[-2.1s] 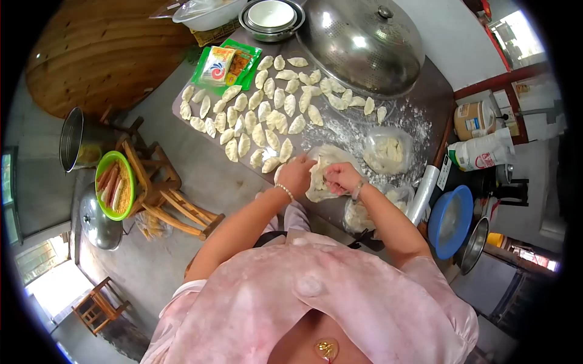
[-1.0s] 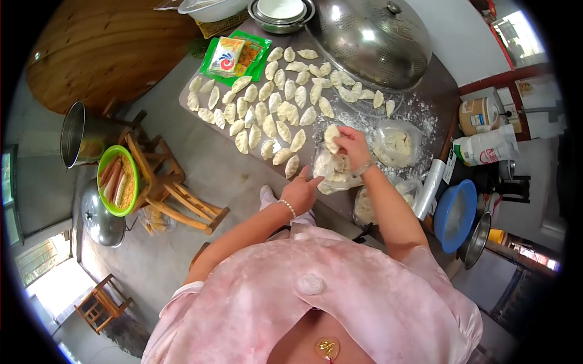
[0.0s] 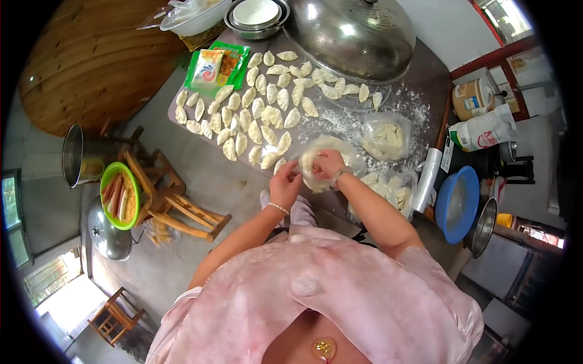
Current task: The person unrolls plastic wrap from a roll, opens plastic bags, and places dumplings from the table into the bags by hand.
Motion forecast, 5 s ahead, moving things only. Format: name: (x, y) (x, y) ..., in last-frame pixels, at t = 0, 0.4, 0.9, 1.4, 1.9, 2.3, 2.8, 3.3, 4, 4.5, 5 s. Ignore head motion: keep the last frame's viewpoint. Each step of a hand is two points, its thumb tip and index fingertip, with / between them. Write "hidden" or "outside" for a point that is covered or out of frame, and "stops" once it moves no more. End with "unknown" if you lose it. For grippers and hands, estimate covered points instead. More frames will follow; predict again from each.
clear plastic bag of dumplings: (330, 162) (329, 163) (326, 163) (320, 167) (325, 164) (321, 171) (327, 165) stops
white raw dumpling: (284, 143) (284, 143) (284, 143) (284, 143) (278, 148) (283, 148) (285, 147) (321, 170) (328, 176) (308, 174) hidden
left hand: (300, 176)/(296, 163) (299, 172)/(293, 162) (288, 160)/(288, 157) (297, 183)/(293, 180) (278, 195)/(277, 192) (293, 190)/(293, 187) (300, 194)/(302, 193) (314, 199)/(318, 193) (314, 203)/(316, 202) (309, 203)/(312, 202) (306, 204)/(309, 203)
right hand: (315, 162)/(313, 159) (324, 182)/(318, 176) (323, 192)/(312, 186) (317, 165)/(317, 165) (286, 150)/(282, 146) (297, 138)/(297, 135) (289, 148)/(287, 139) (323, 178)/(319, 171) (337, 179)/(336, 177) (317, 182)/(315, 173) (318, 181)/(316, 171)

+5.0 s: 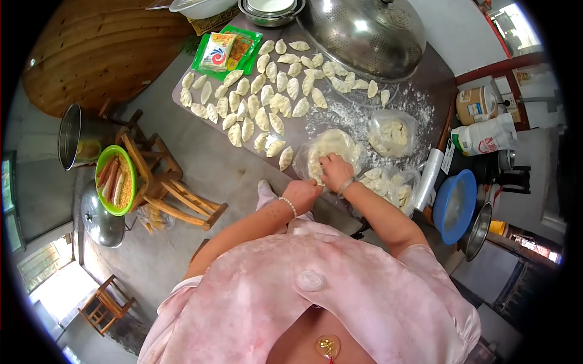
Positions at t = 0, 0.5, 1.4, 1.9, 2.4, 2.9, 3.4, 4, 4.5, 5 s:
clear plastic bag of dumplings: (332, 157) (333, 154) (334, 158) (339, 154) (336, 159) (340, 161) (339, 161) (340, 162) (344, 165) (352, 177)
white raw dumpling: (286, 158) (286, 158) (295, 144) (316, 166) hidden hidden hidden hidden hidden hidden
left hand: (312, 195)/(314, 194) (305, 196)/(316, 190) (294, 191)/(297, 185) (310, 148)/(309, 143) (329, 137)/(323, 137) (332, 168)/(340, 151) (320, 183)/(331, 177) (321, 186)/(308, 181) (322, 182)/(316, 182) (335, 204)/(328, 204)
right hand: (324, 172)/(323, 162) (296, 162)/(293, 159) (296, 148)/(294, 139) (317, 170)/(314, 166) (351, 154)/(352, 147) (353, 161)/(349, 149) (356, 187)/(349, 171) (345, 186)/(341, 184) (351, 186)/(349, 187) (370, 198)/(365, 197)

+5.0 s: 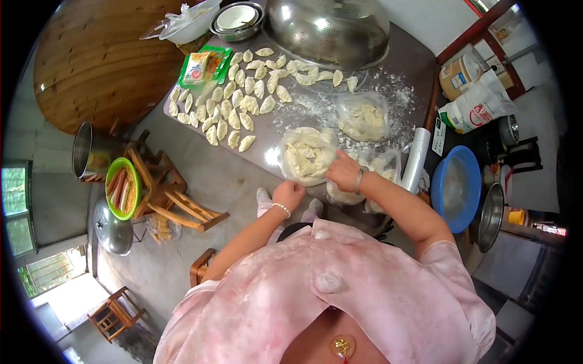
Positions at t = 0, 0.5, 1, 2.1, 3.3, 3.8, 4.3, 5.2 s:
roll of clear plastic bags: (415, 160) (415, 160) (416, 161) (406, 151) (289, 185) (316, 192) (330, 192) (325, 203)
empty clear plastic bag: hidden hidden hidden hidden (253, 189) (238, 198) (229, 204) (255, 213)
left hand: (303, 190)/(297, 190) (304, 195)/(311, 182) (286, 197)/(289, 190) (325, 200)/(320, 179) (232, 156)/(237, 161) (179, 166)/(189, 164) (149, 188)/(155, 187) (218, 200)/(208, 192)
right hand: (339, 179)/(334, 179) (347, 157)/(338, 153) (410, 168)/(425, 159) (411, 170)/(402, 149) (322, 160)/(281, 164) (350, 168)/(298, 167) (358, 174)/(312, 170) (348, 197)/(308, 189)

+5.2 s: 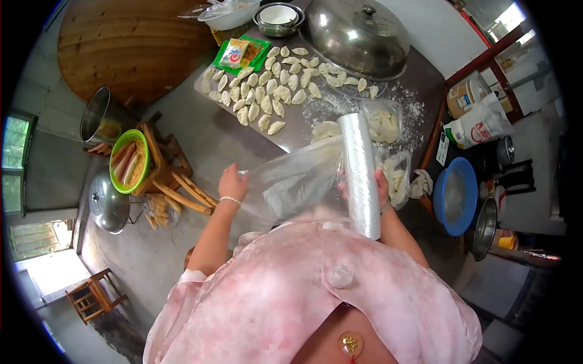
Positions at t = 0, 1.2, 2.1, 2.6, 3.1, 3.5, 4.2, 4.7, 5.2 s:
roll of clear plastic bags: (360, 176) (367, 185) (376, 192) (415, 205) (432, 183) (413, 167) (417, 169) stops
empty clear plastic bag: (290, 184) (321, 195) (327, 201) (252, 160) (249, 180) (267, 185) (313, 158) (295, 178) (333, 191)
left hand: (246, 173)/(237, 165) (331, 206)/(344, 192) (317, 198)/(315, 201) (249, 165)/(249, 167) (249, 188)/(248, 191) (264, 190)/(259, 197) (315, 155)/(321, 164) (265, 168)/(268, 168) (340, 176)/(338, 159)
right hand: (384, 168)/(346, 162) (380, 181)/(352, 179) (384, 196)/(362, 188) (432, 195)/(410, 190) (427, 179)/(437, 169) (409, 182)/(420, 167) (322, 197)/(327, 151) (343, 183)/(343, 180) (335, 170)/(331, 156)

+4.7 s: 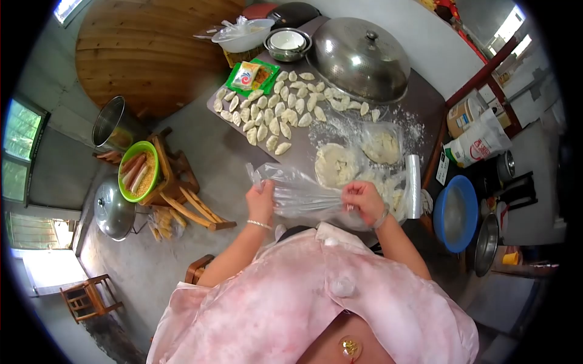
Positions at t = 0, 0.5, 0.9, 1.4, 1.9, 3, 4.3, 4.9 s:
empty clear plastic bag: (299, 193) (333, 203) (340, 183) (329, 181) (327, 191) (337, 191) stops
left hand: (272, 183)/(274, 183) (340, 190)/(338, 175) (316, 168)/(316, 166) (311, 175)/(311, 171) (318, 163)/(319, 163) (318, 168)/(319, 165) (327, 174)/(326, 172) (331, 176)/(331, 178)
right hand: (343, 197)/(343, 195) (334, 182)/(331, 170) (402, 347)/(373, 353) (344, 172)/(341, 172) (339, 180)/(334, 170) (342, 185)/(341, 184) (341, 190)/(343, 184) (344, 188)/(347, 187)

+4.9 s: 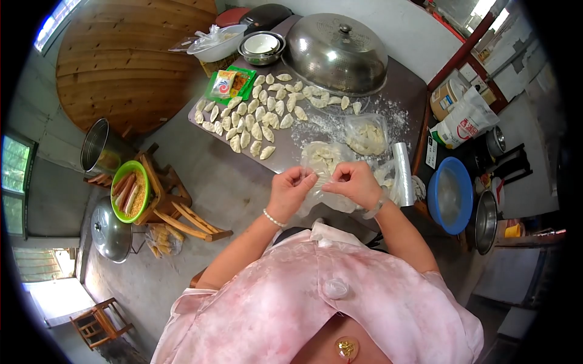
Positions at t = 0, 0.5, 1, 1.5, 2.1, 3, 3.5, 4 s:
empty clear plastic bag: (325, 191) (324, 188) (325, 185) (326, 189) (317, 195) (303, 193) (284, 186) (292, 203)
left hand: (313, 176)/(315, 177) (308, 173)/(309, 174) (305, 174)/(296, 166) (318, 179)/(319, 180) (306, 184)/(302, 189) (288, 201)/(289, 197) (270, 177)/(271, 184) (281, 195)/(283, 196)
right hand: (329, 186)/(331, 184) (328, 179)/(334, 181) (325, 184)/(337, 182) (335, 173)/(332, 177) (332, 178)/(329, 179) (337, 159)/(333, 162) (297, 193)/(301, 177) (308, 202)/(308, 192)

